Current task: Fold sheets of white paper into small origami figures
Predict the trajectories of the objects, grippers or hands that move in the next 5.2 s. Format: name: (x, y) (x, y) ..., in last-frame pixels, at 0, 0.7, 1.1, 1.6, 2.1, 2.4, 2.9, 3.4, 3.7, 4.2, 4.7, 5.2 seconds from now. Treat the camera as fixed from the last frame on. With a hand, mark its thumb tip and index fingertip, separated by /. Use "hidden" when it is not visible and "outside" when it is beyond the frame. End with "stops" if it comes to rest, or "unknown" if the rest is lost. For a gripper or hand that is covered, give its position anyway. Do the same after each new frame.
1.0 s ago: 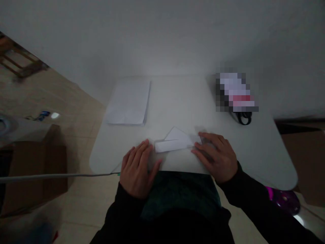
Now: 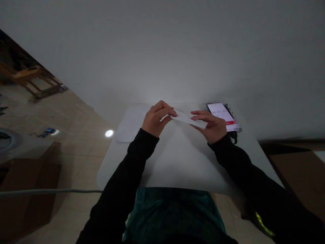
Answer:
folded white origami paper: (186, 119) (180, 119) (179, 117) (179, 122) (189, 123) (189, 122) (188, 118) (186, 122) (187, 121) (186, 120) stops
left hand: (175, 116)/(176, 116) (167, 120)/(174, 118) (178, 122)/(176, 118) (183, 128)/(180, 124) (183, 130)/(182, 122) (182, 129)/(181, 121) (181, 129)/(180, 119) (175, 131)/(175, 122) (174, 130)/(174, 125) (174, 123)/(170, 120) (170, 122)/(173, 115) (173, 122)/(172, 119)
right hand: (191, 126)/(193, 121) (190, 131)/(187, 129) (189, 131)/(186, 128) (193, 124)/(194, 124) (201, 118)/(210, 119) (203, 117)/(212, 120) (202, 119)/(198, 117) (200, 120)/(198, 118) (200, 120)/(197, 119) (200, 121)/(196, 117) (194, 126)/(194, 118) (194, 125)/(197, 122)

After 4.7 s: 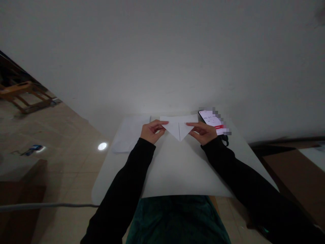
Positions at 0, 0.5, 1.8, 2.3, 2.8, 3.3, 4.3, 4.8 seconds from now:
folded white origami paper: (179, 126) (179, 126) (172, 133) (171, 132) (172, 132) (172, 131) (175, 129) (179, 127)
left hand: (166, 130)/(168, 123) (169, 129)/(167, 127) (179, 131)/(186, 138) (177, 131)/(178, 145) (178, 133)/(171, 148) (174, 129)/(178, 144) (166, 124)/(165, 121) (170, 127)/(169, 127)
right hand: (189, 132)/(188, 124) (188, 132)/(191, 128) (183, 135)/(185, 133) (185, 131)/(182, 141) (184, 132)/(182, 143) (183, 135)/(183, 141) (186, 133)/(184, 135) (189, 129)/(188, 130)

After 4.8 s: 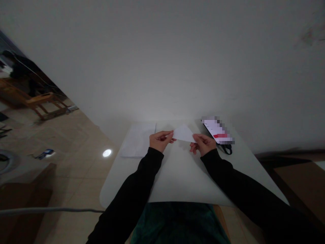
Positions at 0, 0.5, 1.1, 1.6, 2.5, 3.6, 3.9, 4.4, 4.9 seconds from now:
folded white origami paper: (183, 134) (183, 133) (182, 136) (180, 135) (178, 137) (186, 146) (183, 140) (181, 137) (181, 140)
left hand: (174, 133)/(173, 133) (174, 133)/(172, 133) (174, 136)/(172, 142) (172, 136)/(174, 134) (182, 141)/(179, 129) (182, 144)/(186, 138) (177, 137)/(172, 136) (178, 136)/(175, 134) (183, 142)/(178, 136)
right hand: (193, 136)/(192, 137) (194, 136)/(191, 138) (192, 136)/(190, 142) (190, 137)/(189, 139) (182, 146)/(182, 139) (191, 144)/(186, 137) (187, 144)/(184, 138) (187, 149)/(182, 136) (190, 139)/(191, 137)

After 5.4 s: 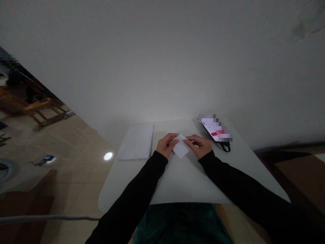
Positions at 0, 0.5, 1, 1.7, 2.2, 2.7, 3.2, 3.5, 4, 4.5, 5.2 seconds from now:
folded white origami paper: (181, 146) (183, 147) (187, 153) (174, 169) (172, 174) (170, 171) stops
left hand: (178, 141)/(178, 137) (181, 142)/(179, 135) (183, 146)/(188, 144) (172, 178)/(173, 170) (168, 186)/(171, 179) (165, 177)/(170, 174) (164, 170)/(166, 170) (164, 170)/(165, 163) (164, 168)/(166, 162) (167, 170)/(169, 161) (167, 168)/(170, 161)
right hand: (185, 141)/(185, 140) (186, 139)/(187, 140) (188, 139)/(189, 141) (174, 163)/(178, 159) (175, 188)/(171, 176) (176, 175)/(174, 172) (177, 167)/(177, 168) (177, 163)/(178, 167) stops

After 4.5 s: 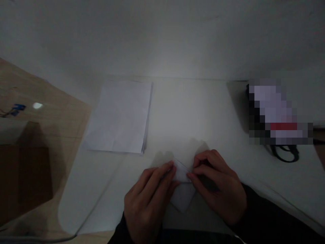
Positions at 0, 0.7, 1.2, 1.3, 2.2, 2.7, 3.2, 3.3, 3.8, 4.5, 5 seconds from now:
folded white origami paper: (181, 186) (182, 185) (182, 184) (182, 184) (181, 183) (182, 187) (184, 189) (183, 190) (188, 233) (201, 229) (186, 210)
left hand: (173, 182)/(178, 170) (173, 179)/(180, 169) (171, 180)/(179, 171) (171, 180)/(178, 171) (173, 182)/(185, 172) (170, 190)/(180, 178) (170, 215)/(176, 196) (166, 218)/(172, 199) outside (186, 227)/(162, 190) (182, 231)/(187, 207)
right hand: (192, 172)/(194, 179) (193, 169)/(194, 176) (191, 167)/(194, 172) (190, 167)/(194, 171) (189, 188)/(181, 186) (212, 193)/(197, 183) (215, 197)/(198, 185) (215, 200)/(197, 186) (189, 234)/(186, 225) outside/(238, 234) (193, 235)/(190, 212)

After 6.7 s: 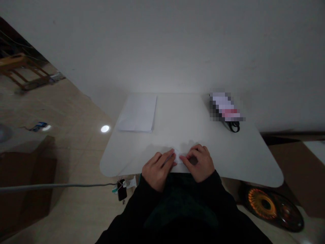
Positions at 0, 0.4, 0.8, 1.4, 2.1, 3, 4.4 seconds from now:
folded white origami paper: (178, 158) (179, 159) (183, 159) (177, 162) (174, 156) (175, 171) (171, 199)
left hand: (175, 162)/(178, 155) (174, 164)/(179, 155) (176, 164)/(181, 154) (172, 160)/(178, 155) (180, 178)/(178, 163) (164, 174)/(166, 170) (165, 178)/(169, 178)
right hand: (182, 155)/(188, 159) (181, 171)/(178, 162) (190, 171)/(189, 160) (191, 173)/(181, 161) (186, 170)/(176, 162) (186, 179)/(179, 177) (172, 197)/(173, 199)

